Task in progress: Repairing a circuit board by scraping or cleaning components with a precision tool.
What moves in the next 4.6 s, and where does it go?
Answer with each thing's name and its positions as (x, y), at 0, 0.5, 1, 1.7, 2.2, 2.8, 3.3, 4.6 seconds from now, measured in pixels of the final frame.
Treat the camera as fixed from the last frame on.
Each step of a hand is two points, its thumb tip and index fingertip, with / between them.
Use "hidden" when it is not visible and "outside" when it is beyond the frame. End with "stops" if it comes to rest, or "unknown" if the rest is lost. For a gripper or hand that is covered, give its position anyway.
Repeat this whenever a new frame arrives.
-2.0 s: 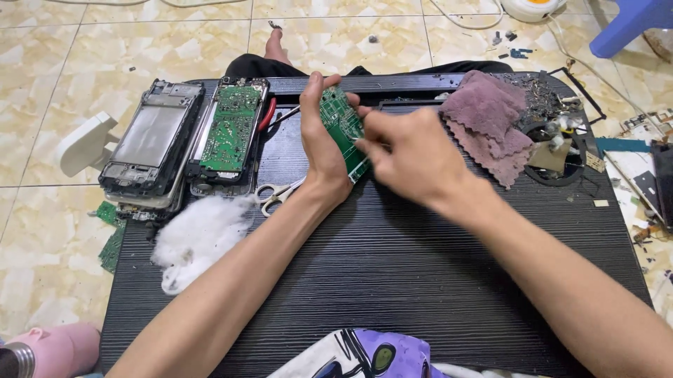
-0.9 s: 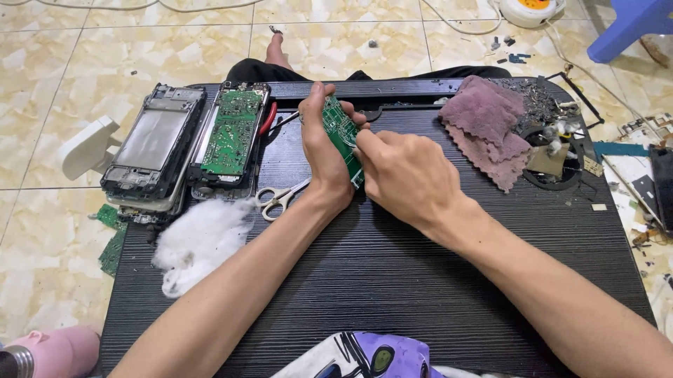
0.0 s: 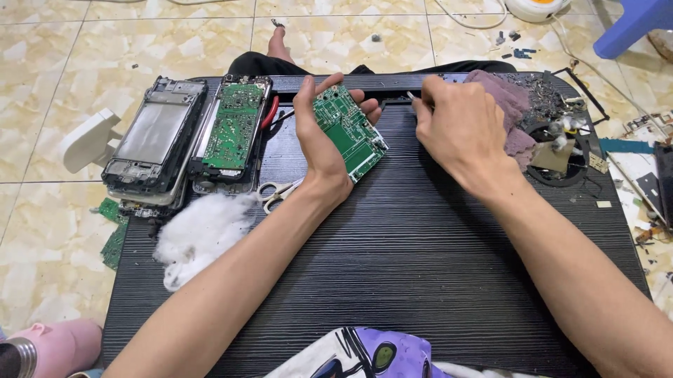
thin metal tweezers: (416, 101) (376, 132) (360, 133) (354, 137) (353, 135) (354, 135) (353, 140) (358, 133)
left hand: (303, 84)/(340, 72) (310, 85)/(345, 77) (313, 84)/(340, 76) (315, 88)/(333, 86) (312, 83)/(333, 82) (312, 82)/(334, 85) (317, 85)/(335, 91) (321, 77)/(346, 82)
right hand: (421, 101)/(431, 102) (368, 136)/(374, 130) (367, 133)/(367, 144) (362, 138)/(365, 152) (356, 138)/(359, 150) (358, 140)/(360, 150) (363, 143)/(359, 152) (367, 139)/(367, 149)

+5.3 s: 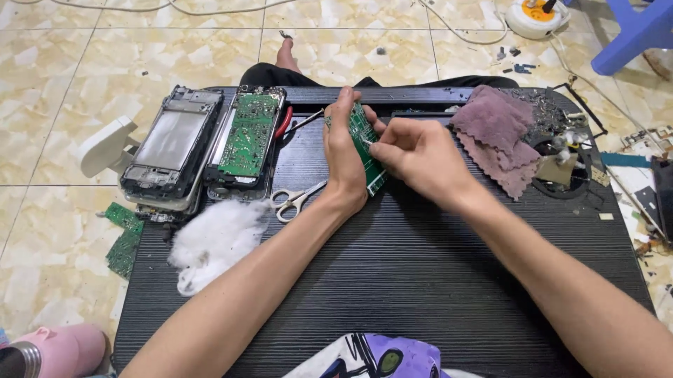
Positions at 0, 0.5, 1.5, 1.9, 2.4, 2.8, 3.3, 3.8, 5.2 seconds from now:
green circuit board with white markings: (364, 147) (366, 146) (363, 143) (362, 143) (363, 143) (360, 138) (359, 136) (355, 130) (347, 126)
thin metal tweezers: (371, 144) (373, 144) (371, 143) (367, 144) (379, 132) (417, 107) (420, 101) (414, 105) (397, 137)
left hand: (344, 91)/(360, 96) (349, 89)/(362, 97) (344, 89)/(354, 99) (345, 89)/(357, 98) (335, 87)/(356, 91) (313, 86)/(353, 84) (310, 84)/(356, 83) (306, 87)/(350, 76) (296, 85)/(354, 74)
right hand: (376, 149)/(378, 158) (376, 145)/(382, 155) (371, 148)/(379, 153) (385, 147)/(374, 151) (380, 138)/(379, 147) (417, 107)/(421, 115) (420, 103)/(428, 105) (414, 112)/(415, 113) (404, 148)/(395, 133)

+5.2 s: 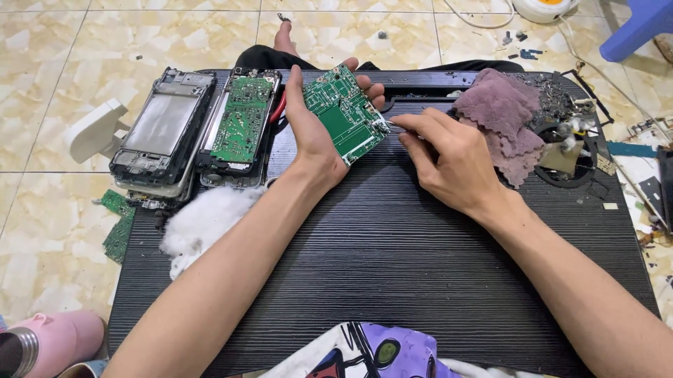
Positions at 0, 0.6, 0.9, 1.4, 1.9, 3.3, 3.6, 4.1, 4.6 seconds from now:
thin metal tweezers: (397, 125) (391, 129) (391, 129) (392, 130) (388, 131) (412, 100) (423, 99) (398, 125) (396, 125)
right hand: (405, 137)/(395, 120) (399, 138)/(392, 129) (397, 135)/(397, 132) (399, 133)/(396, 142) (400, 128)/(403, 140) (412, 109)/(414, 109) (424, 102)/(434, 102) (401, 129)/(399, 122) (401, 129)/(398, 123)

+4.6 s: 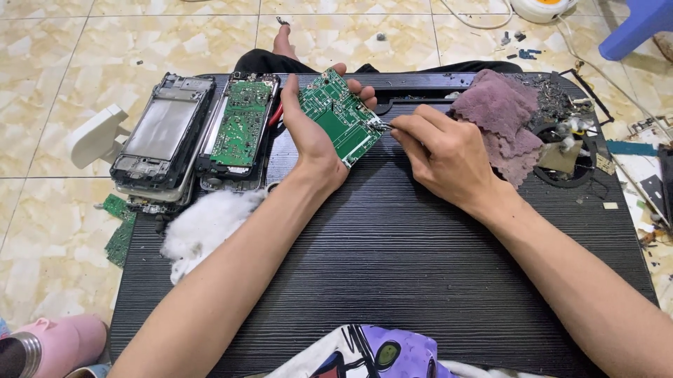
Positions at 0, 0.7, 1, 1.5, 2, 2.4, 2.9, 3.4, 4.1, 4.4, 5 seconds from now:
right hand: (398, 130)/(394, 124) (399, 129)/(394, 130) (399, 131)/(399, 131) (398, 133)/(397, 132) (399, 132)/(397, 132) (399, 136)/(398, 133) (396, 130)/(396, 133) (396, 132)/(397, 137) (401, 124)/(400, 132) (401, 125)/(401, 125) (397, 136)/(394, 133)

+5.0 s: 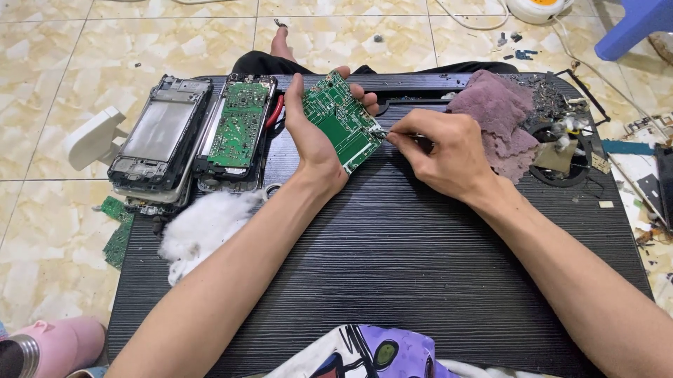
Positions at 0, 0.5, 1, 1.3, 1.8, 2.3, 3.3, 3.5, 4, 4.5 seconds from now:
thin metal tweezers: (400, 134) (397, 127) (397, 127) (394, 126) (389, 130) (393, 128) (386, 146) (392, 128) (402, 132) (400, 121)
left hand: (294, 78)/(344, 67) (289, 78)/(340, 65) (285, 80)/(332, 62) (285, 85)/(330, 64) (288, 84)/(333, 64) (290, 84)/(338, 64) (281, 82)/(325, 68) (287, 83)/(333, 69) (285, 82)/(329, 66) (302, 90)/(350, 75)
right hand: (394, 137)/(392, 134) (398, 132)/(397, 130) (398, 133)/(399, 133) (398, 133)/(398, 133) (393, 135)/(396, 136) (396, 134)/(396, 137) (390, 138)/(387, 150) (396, 122)/(396, 133) (394, 136)/(399, 131) (400, 124)/(401, 126)

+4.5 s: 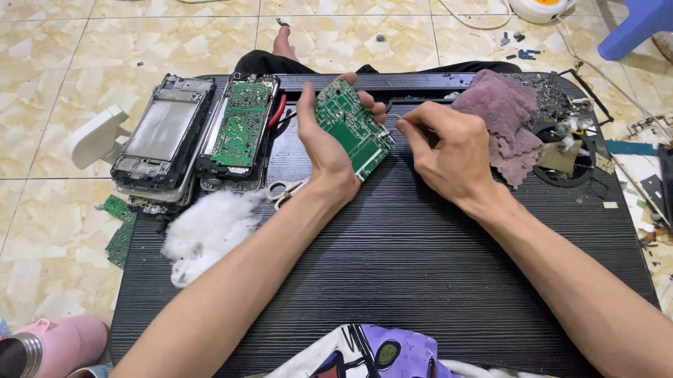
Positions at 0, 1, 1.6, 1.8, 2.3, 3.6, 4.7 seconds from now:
thin metal tweezers: (403, 120) (386, 130) (386, 130) (399, 127) (389, 128) (389, 123) (408, 111)
right hand: (403, 123)/(404, 125) (390, 129)/(387, 134) (390, 130)/(384, 138) (395, 130)/(396, 130) (388, 130)/(389, 131) (393, 128)/(390, 131) (404, 115)/(407, 119)

